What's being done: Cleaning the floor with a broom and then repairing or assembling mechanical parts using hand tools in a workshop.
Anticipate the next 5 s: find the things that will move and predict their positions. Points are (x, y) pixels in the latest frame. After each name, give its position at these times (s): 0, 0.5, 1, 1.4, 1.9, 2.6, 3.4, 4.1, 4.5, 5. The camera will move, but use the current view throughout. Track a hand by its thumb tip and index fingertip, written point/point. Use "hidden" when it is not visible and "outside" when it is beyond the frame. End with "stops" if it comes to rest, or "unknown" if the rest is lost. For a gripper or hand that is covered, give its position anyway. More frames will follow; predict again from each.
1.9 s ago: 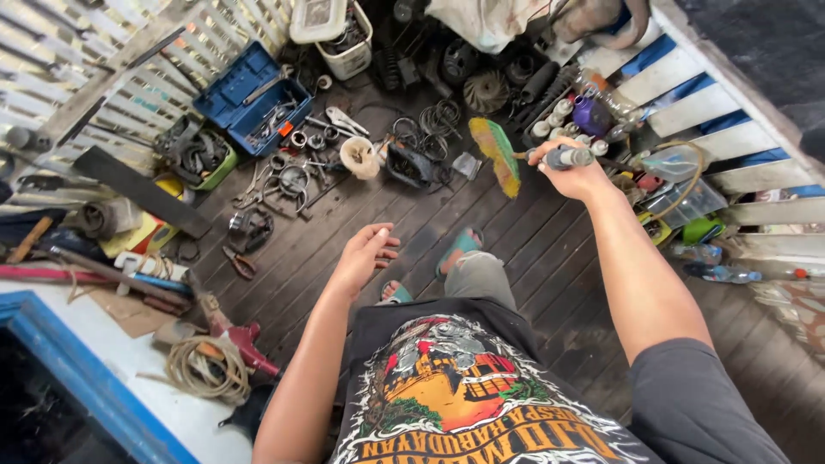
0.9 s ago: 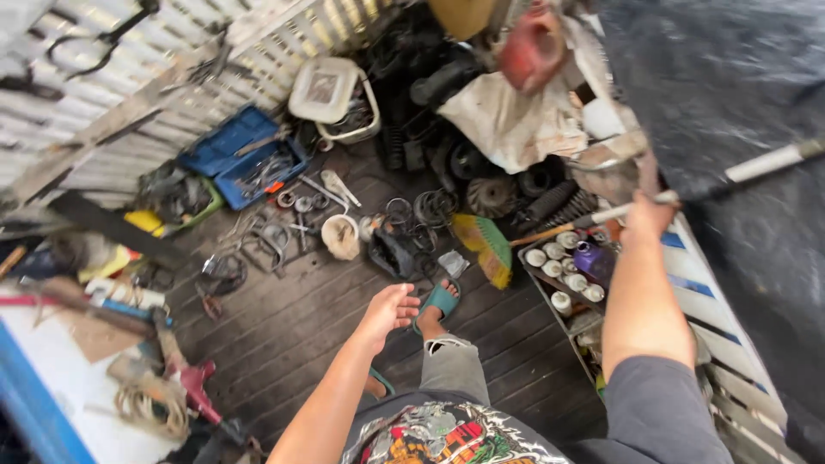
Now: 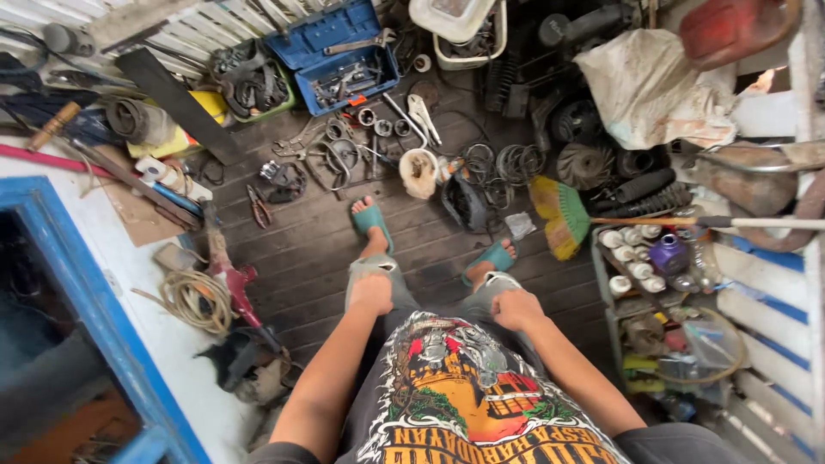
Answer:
left hand: (383, 302)/(380, 288) (302, 297)/(306, 299) (337, 170)/(341, 168) (339, 128)/(339, 120) (364, 115)/(364, 107) (379, 115)/(377, 103) (442, 158)/(447, 149) (444, 147)/(447, 138) (371, 110)/(370, 102) (312, 118)/(310, 112)
right hand: (499, 319)/(495, 313) (418, 330)/(418, 327) (404, 174)/(404, 170) (416, 136)/(418, 134) (419, 119)/(426, 120) outside/(445, 0) (472, 193)/(478, 194) (473, 204)/(477, 200) (416, 144)/(415, 140) (372, 167)/(379, 164)

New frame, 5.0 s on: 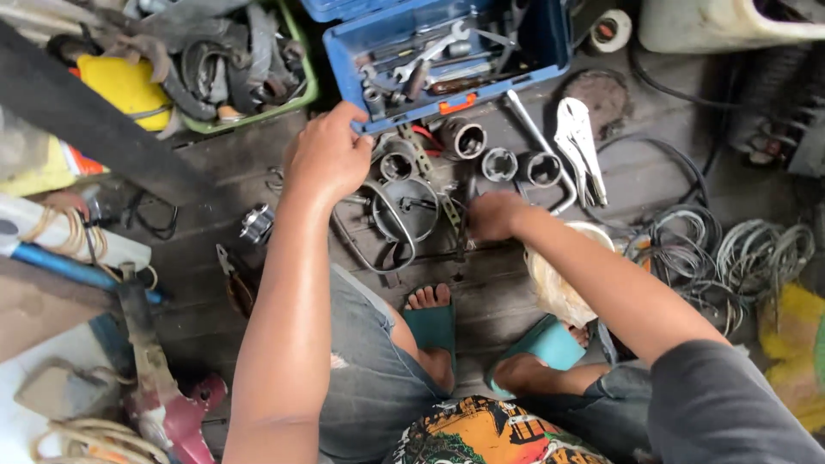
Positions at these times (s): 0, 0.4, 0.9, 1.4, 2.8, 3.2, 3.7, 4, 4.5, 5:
small white tub with plastic liner: (565, 273) (565, 273) (565, 273) (565, 273) (565, 273) (557, 278) (543, 259) (539, 259) (544, 341) (618, 332)
black plastic bag of parts: (624, 321) (624, 321) (624, 321) (624, 321) (624, 321) (624, 321) (624, 321) (624, 321) (624, 321) (659, 352)
left hand: (368, 138)/(361, 121) (362, 132)/(357, 117) (315, 165)/(311, 148) (289, 311)/(280, 290) (326, 358)/(307, 328) (445, 325)/(439, 308) (502, 266)/(508, 237) (542, 266)/(528, 222) (534, 312)/(539, 300) (601, 292)/(601, 281)
right hand: (470, 235)/(481, 227) (448, 208)/(451, 198) (426, 260)/(435, 250) (427, 181)/(430, 170) (503, 223)/(514, 196) (514, 253)/(522, 217) (572, 251)/(582, 241) (547, 277)/(549, 265) (649, 350)/(726, 382) (669, 376)/(683, 364)

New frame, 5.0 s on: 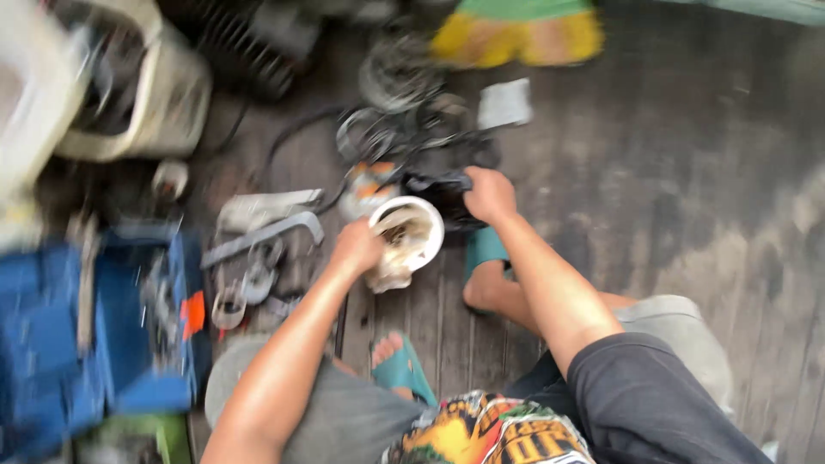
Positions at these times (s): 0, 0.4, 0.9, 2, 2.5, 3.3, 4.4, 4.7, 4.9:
small white tub with plastic liner: (405, 238) (474, 184) (531, 122) (567, 149) hidden hidden hidden hidden hidden
black plastic bag of parts: (445, 196) (535, 153) (598, 151) (607, 190) hidden hidden hidden hidden hidden
left hand: (375, 237)/(372, 229) (445, 175)/(441, 161) (492, 125)/(484, 120) (505, 174)/(477, 153) (173, 421)/(170, 407) (292, 427)/(283, 422) (365, 409)/(354, 413) outside (343, 459)/outside
right hand: (470, 191)/(464, 175) (542, 147)/(541, 140) (607, 165)/(605, 169) (595, 80)/(629, 45) (214, 193)/(172, 189) (251, 298)/(222, 292) (290, 337)/(278, 331) (296, 376)/(282, 380) (290, 389)/(281, 387)

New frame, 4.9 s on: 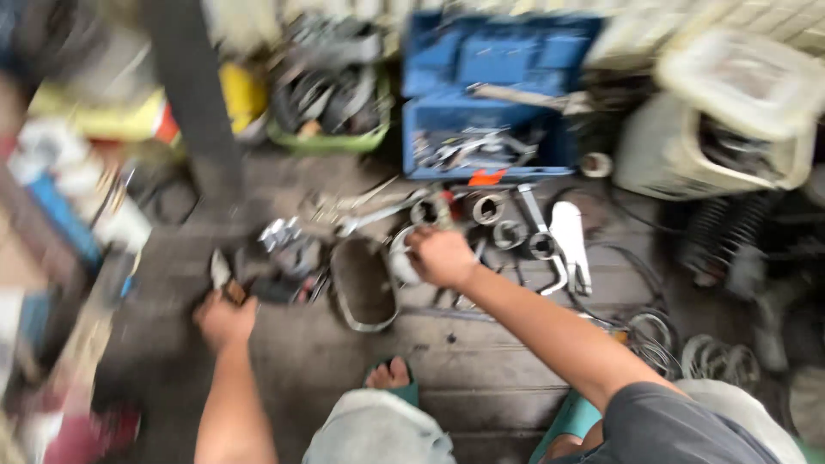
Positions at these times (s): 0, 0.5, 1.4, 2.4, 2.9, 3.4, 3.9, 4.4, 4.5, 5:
pliers with orange and purple handles: (226, 281) (339, 150) outside (670, 54) outside outside outside outside outside outside
left hand: (252, 297)/(220, 291) (331, 200)/(316, 177) (722, 26)/outside (673, 64)/(674, 88) (712, 90)/(710, 103) (704, 99)/(696, 111) (793, 85)/(793, 99) outside outside outside
right hand: (412, 255)/(414, 246) (392, 189)/(381, 165) outside (728, 78)/(703, 92) outside outside outside outside outside outside

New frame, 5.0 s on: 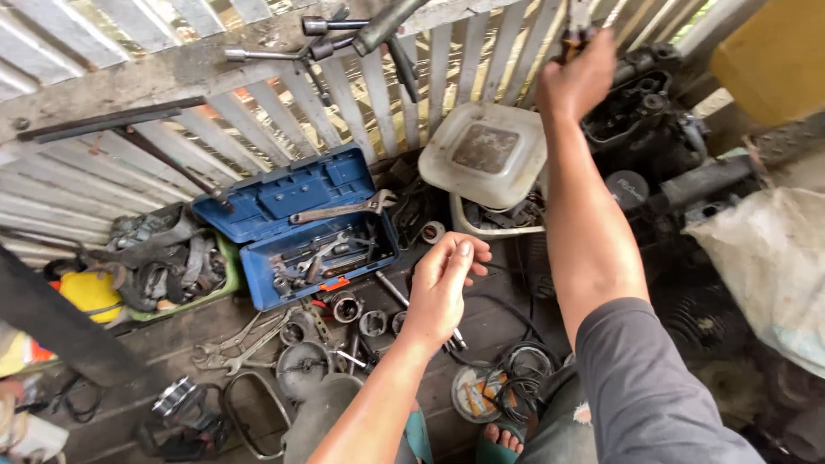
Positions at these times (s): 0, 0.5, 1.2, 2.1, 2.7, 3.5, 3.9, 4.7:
pliers with orange and purple handles: (575, 36) (571, 34) (575, 102) (615, 54) (638, 13) (621, 28) (624, 11) (594, 41)
left hand: (465, 243)/(483, 251) (480, 233)/(493, 242) (496, 223)/(507, 236) (500, 85)/(497, 45) outside outside stops
right hand: (566, 61)/(581, 48) (575, 69)/(590, 48) (599, 132)/(613, 113) (603, 65)/(578, 61) (634, 22)/(624, 29) (621, 40)/(613, 48) (621, 27)/(616, 44) (578, 82)/(578, 81)

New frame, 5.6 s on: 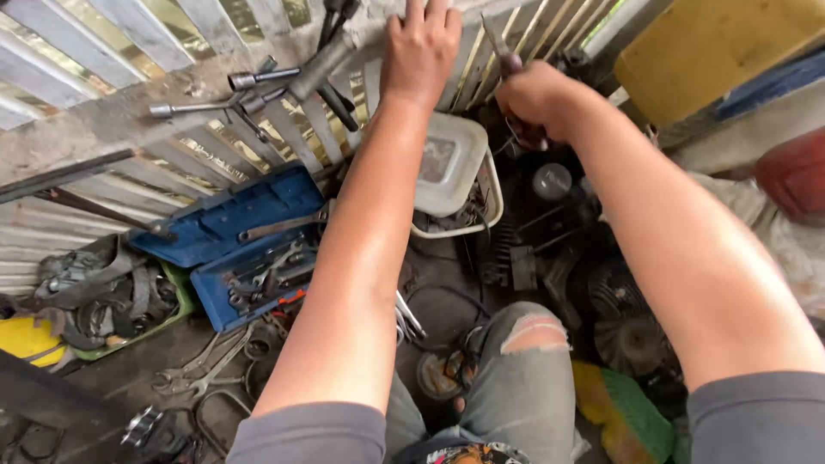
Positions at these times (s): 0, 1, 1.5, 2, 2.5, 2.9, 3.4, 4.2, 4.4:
pliers with orange and purple handles: (509, 62) (554, 189) (445, 233) (453, 275) (439, 282) (429, 274) (455, 287) stops
long flat metal file: hidden hidden hidden hidden (313, 408) (313, 408) (289, 446) outside outside
small metal nail: (483, 15) (540, 143) (402, 195) (378, 224) (323, 313) (280, 415) (273, 459) (320, 457) hidden
left hand: (448, 35)/(447, 31) (423, 44)/(427, 47) (391, 205)/(419, 196) (378, 233)/(389, 233) (325, 321)/(328, 320) (279, 418)/(280, 417) outside (320, 460)/(320, 455) (368, 436)/(369, 433)
right hand: (501, 109)/(517, 111) (563, 228)/(570, 208) (448, 292)/(431, 280) (449, 309)/(438, 296) (438, 296)/(447, 276) (423, 304)/(432, 285) (319, 436)/(313, 428) (357, 456)/(363, 448) (404, 450)/(413, 444)

